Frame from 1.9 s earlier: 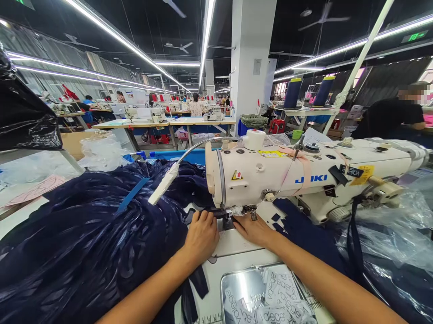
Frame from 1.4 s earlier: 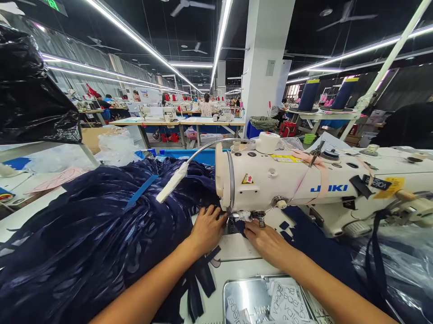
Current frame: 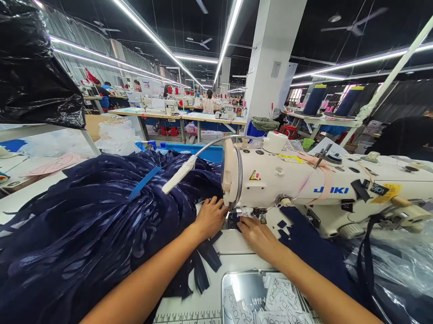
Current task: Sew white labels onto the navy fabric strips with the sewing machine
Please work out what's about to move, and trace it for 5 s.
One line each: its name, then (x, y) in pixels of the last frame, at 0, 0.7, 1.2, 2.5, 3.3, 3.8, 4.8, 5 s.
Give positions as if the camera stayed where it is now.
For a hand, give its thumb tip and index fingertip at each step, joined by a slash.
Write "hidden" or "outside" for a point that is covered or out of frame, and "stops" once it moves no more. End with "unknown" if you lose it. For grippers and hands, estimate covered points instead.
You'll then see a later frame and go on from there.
navy fabric strip: hidden hidden hidden (230, 252) (236, 238) (230, 234) (226, 242) (226, 242)
white printed label: hidden hidden hidden hidden hidden (233, 245) (232, 239) (233, 236)
navy rectangular fabric scrap: (234, 221) (249, 222) stops
left hand: (224, 215)/(225, 214) (223, 219)/(226, 221) (221, 217)/(224, 220) (220, 235)/(224, 243) (242, 240)/(239, 241) (243, 241)/(233, 249) (237, 240)/(230, 244) (240, 241)/(232, 244)

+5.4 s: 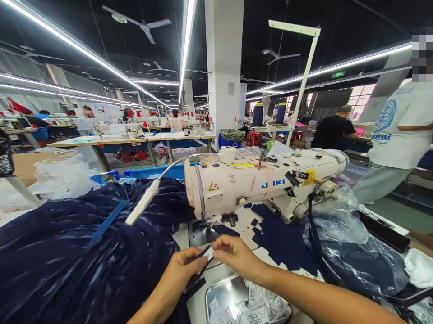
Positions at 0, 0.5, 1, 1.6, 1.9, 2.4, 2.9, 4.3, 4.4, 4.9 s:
navy fabric strip: (204, 257) (218, 243) (211, 253) (205, 253) (208, 253) (211, 251) (211, 250) (214, 242) (215, 241) (215, 237)
small navy fabric patch: hidden hidden hidden (216, 247) (216, 248) (215, 250) (213, 250) (217, 243) (217, 242) (217, 238)
left hand: (210, 256)/(206, 265) (214, 244)/(214, 254) (208, 255)/(205, 261) (204, 258)/(201, 266) (206, 256)/(203, 264) (209, 254)/(207, 260) (210, 256)/(207, 261) (213, 255)/(218, 255) (214, 254)/(218, 254) (213, 248)/(218, 246)
right hand: (215, 250)/(216, 252) (245, 199)/(237, 191) (245, 207)/(240, 204) (216, 245)/(215, 241) (220, 242)/(217, 248) (219, 243)/(218, 250) (219, 252)/(213, 256) (226, 241)/(214, 238) (225, 240)/(213, 238) (225, 237)/(213, 235)

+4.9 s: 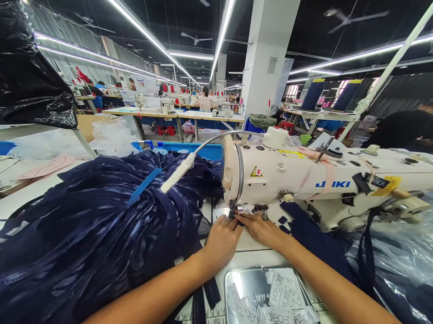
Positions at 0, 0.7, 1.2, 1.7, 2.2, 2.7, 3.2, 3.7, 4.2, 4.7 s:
navy fabric strip: (236, 221) (226, 216) (229, 218) (231, 214) (234, 212) (233, 214) (228, 209) (228, 207) (228, 207) (226, 209)
left hand: (233, 230)/(238, 230) (209, 215)/(219, 215) (227, 222)/(227, 224) (228, 227)/(232, 228) (221, 233)/(233, 227) (216, 231)/(232, 223) (217, 223)/(223, 215) (221, 218)/(224, 213) (223, 216)/(225, 213) (222, 214)/(225, 210)
right hand: (247, 223)/(234, 218) (241, 233)/(233, 224) (241, 230)/(231, 223) (243, 230)/(233, 226) (244, 230)/(234, 225) (240, 230)/(233, 221) (241, 223)/(238, 214) (252, 231)/(247, 231) (249, 232)/(244, 233) (248, 233)/(243, 234)

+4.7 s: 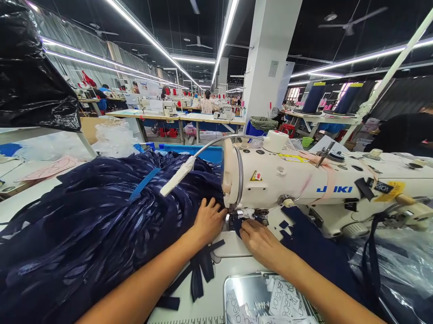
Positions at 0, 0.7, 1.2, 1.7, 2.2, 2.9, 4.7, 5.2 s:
navy fabric strip: (225, 213) (223, 212) (198, 227) (198, 227) hidden hidden hidden hidden
navy fabric strip: hidden hidden hidden (192, 294) (210, 253) (235, 243) (235, 231) (233, 234)
navy rectangular fabric scrap: (235, 223) (238, 224) (245, 221) stops
left hand: (223, 217)/(225, 213) (219, 208)/(225, 209) (185, 244)/(193, 241) (179, 297)/(178, 308) (217, 257)/(214, 259) (242, 243)/(239, 249) (230, 233)/(229, 242) (231, 236)/(227, 245)
right hand: (248, 237)/(243, 239) (254, 226)/(244, 225) (258, 229)/(248, 227) outside (215, 227)/(211, 224) outside/(263, 323) unknown

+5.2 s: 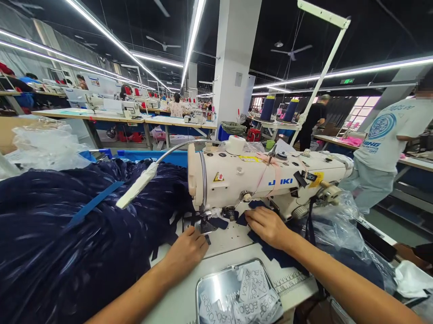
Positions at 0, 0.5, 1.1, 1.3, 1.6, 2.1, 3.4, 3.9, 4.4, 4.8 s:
navy fabric strip: (206, 238) (199, 250) (199, 249) (197, 249) (199, 246) (198, 246) (202, 249) stops
small navy fabric patch: (243, 220) (212, 242) (220, 237) (222, 236) (255, 206) hidden hidden hidden hidden hidden
left hand: (203, 241)/(200, 251) (197, 255)/(193, 261) (197, 253)/(193, 263) (196, 251)/(192, 262) (195, 248)/(193, 258) (196, 248)/(193, 258) (197, 253)/(194, 261) (198, 251)/(197, 259) (200, 250)/(197, 260) (194, 261)/(197, 264)
right hand: (250, 222)/(245, 223) (214, 249)/(216, 247) (216, 242)/(216, 248) (227, 245)/(225, 251) (258, 218)/(258, 222) (245, 189)/(236, 182) (213, 243)/(212, 250) (211, 241)/(211, 249) (211, 249)/(204, 254) (215, 247)/(206, 247)

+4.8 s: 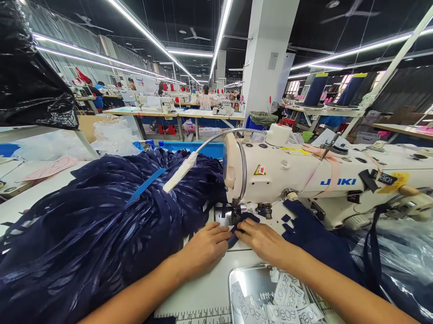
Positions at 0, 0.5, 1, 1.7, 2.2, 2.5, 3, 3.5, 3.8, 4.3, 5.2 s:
navy fabric strip: (232, 237) (237, 225) (238, 222) (235, 219) (231, 216) (233, 216) (232, 215) (232, 213) (232, 214) (227, 211) (228, 208)
small navy fabric patch: (235, 232) (239, 227) (241, 224) (238, 220) (235, 218) (236, 218) (235, 216) (235, 215) (235, 218) hidden hidden
left hand: (226, 247)/(228, 250) (230, 235)/(237, 238) (232, 232)/(238, 234) (229, 229)/(232, 231) (224, 222)/(231, 217) (232, 225)/(231, 228) (224, 231)/(235, 227) (223, 228)/(235, 224) (219, 221)/(234, 219) (221, 217)/(225, 211) (226, 214)/(229, 211)
right hand: (245, 238)/(236, 237) (250, 227)/(237, 221) (249, 223)/(237, 219) (249, 224)/(238, 216) (243, 232)/(234, 224) (245, 228)/(235, 226) (245, 228)/(235, 225) (241, 230)/(235, 221) (244, 227)/(237, 217) (245, 232)/(246, 221) (247, 237)/(247, 234)

